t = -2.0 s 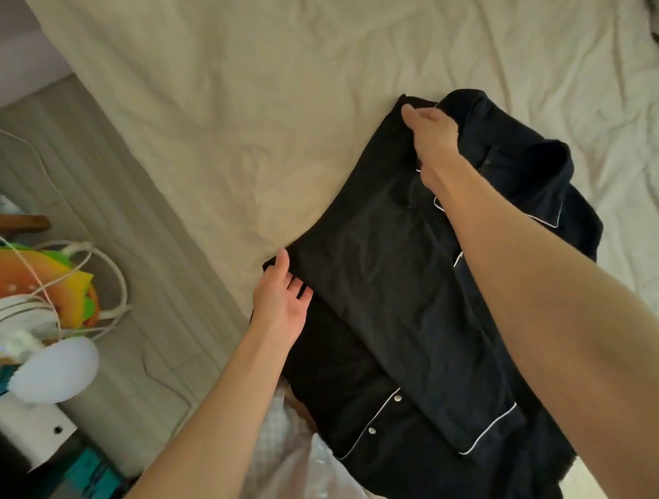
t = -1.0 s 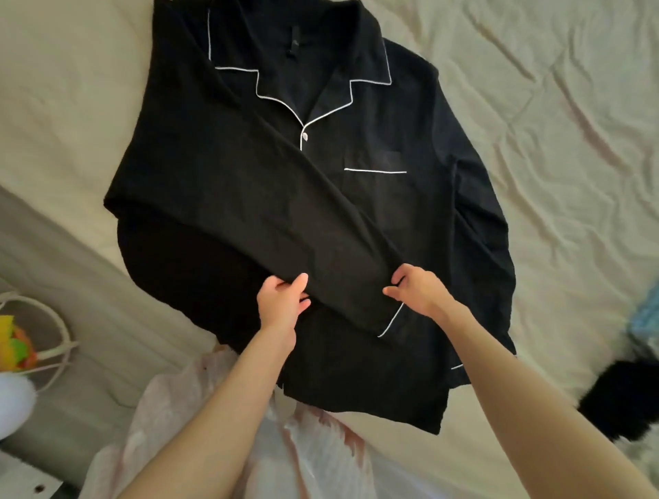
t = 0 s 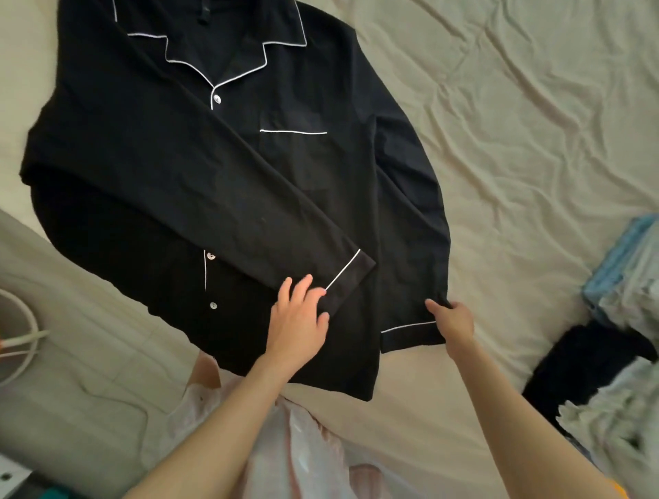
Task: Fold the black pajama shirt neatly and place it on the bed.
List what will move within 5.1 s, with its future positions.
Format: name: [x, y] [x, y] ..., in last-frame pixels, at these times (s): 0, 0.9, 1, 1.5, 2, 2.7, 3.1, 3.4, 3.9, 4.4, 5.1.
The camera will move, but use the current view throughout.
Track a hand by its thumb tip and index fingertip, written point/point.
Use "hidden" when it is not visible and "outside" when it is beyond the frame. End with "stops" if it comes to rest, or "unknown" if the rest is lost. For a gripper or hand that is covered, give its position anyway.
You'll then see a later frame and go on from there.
black pajama shirt: [227, 183] [225, 177] [230, 176] [219, 192] [212, 175] [216, 157] [233, 147] [227, 149] [226, 155] [221, 160] [198, 157]
left hand: [326, 309]/[322, 283] [330, 230]/[340, 227] [251, 211]/[266, 206] [102, 249]/[70, 234] [260, 186]/[253, 166] [266, 63]/[261, 38] [337, 28]/[332, 42] [327, 38]/[327, 23] [233, 143]/[209, 137] [189, 153]/[197, 165] [133, 163]/[145, 165]
right hand: [429, 301]/[439, 307] [406, 266]/[385, 274] [392, 263]/[373, 268] [319, 186]/[315, 197] [316, 127]/[299, 133] [332, 137]/[316, 147] [353, 149]/[343, 144] [368, 153]/[364, 160] [317, 160]/[327, 177] [262, 187]/[259, 202] [225, 190]/[229, 184]

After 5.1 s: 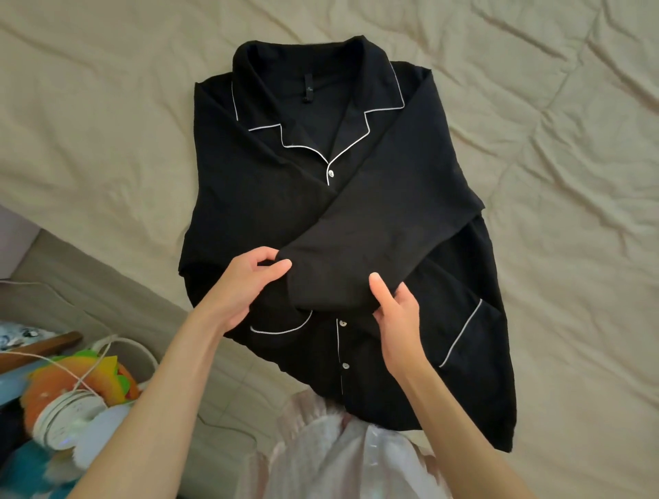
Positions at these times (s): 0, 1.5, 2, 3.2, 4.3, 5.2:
black pajama shirt: [338, 245] [345, 251] [343, 259] [339, 279] [361, 348] [322, 153]
left hand: [288, 262]/[295, 260] [265, 374]/[258, 363] [207, 303]/[177, 285] [254, 463]/[257, 453] outside [144, 54]/[139, 58]
right hand: [372, 276]/[369, 266] [331, 376]/[337, 364] [317, 345]/[320, 306] [498, 402]/[523, 397] [583, 431]/[575, 431] [495, 18]/[481, 22]

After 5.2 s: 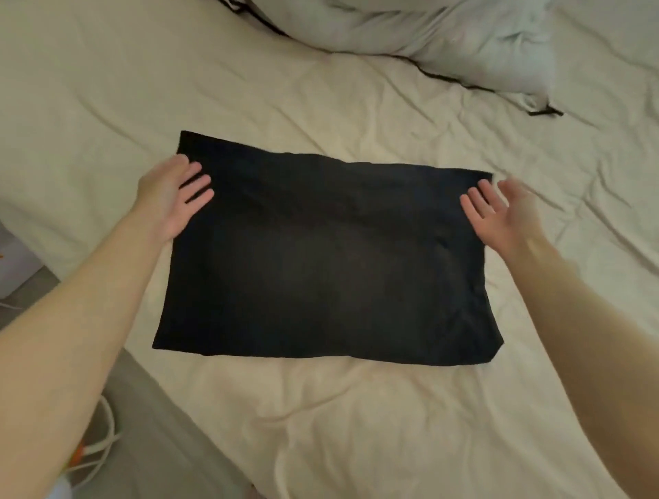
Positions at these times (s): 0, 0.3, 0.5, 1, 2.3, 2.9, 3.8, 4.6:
black pajama shirt: [329, 257] [327, 256] [327, 256] [327, 259] [397, 260] [420, 269] [411, 346] [401, 276]
left hand: [193, 162]/[189, 160] [182, 295]/[169, 289] [186, 344]/[185, 360] [187, 336]/[190, 335] [355, 356]/[337, 306] [354, 364]/[355, 307] [293, 444]/[325, 405] [365, 258]/[336, 227]
right hand: [497, 183]/[486, 182] [472, 310]/[454, 314] [467, 346]/[454, 363] [483, 345]/[485, 347] [457, 314]/[464, 310] [496, 347]/[491, 349] [491, 446]/[488, 443] [445, 282]/[462, 259]

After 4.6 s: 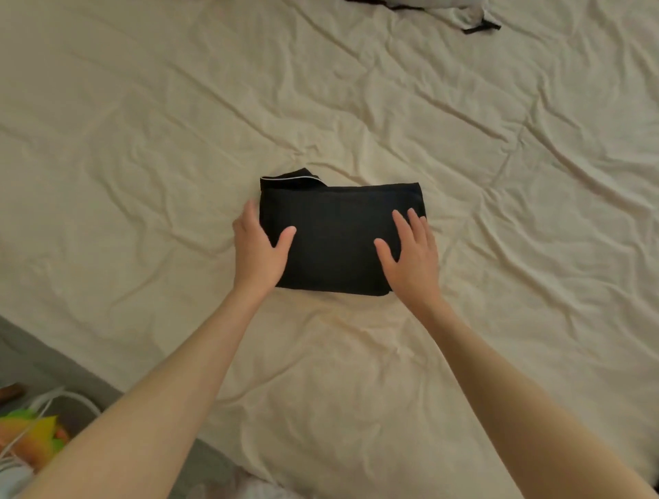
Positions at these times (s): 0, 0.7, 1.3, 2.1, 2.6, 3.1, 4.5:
black pajama shirt: [340, 237] [339, 233] [340, 235] [328, 289] outside outside outside
left hand: [290, 226]/[255, 197] [283, 221]/[250, 222] [278, 227]/[265, 216] [243, 276]/[235, 257] outside/[426, 498] outside outside
right hand: [379, 237]/[396, 209] [376, 219]/[395, 195] [389, 199]/[398, 221] [419, 274]/[420, 265] outside outside outside

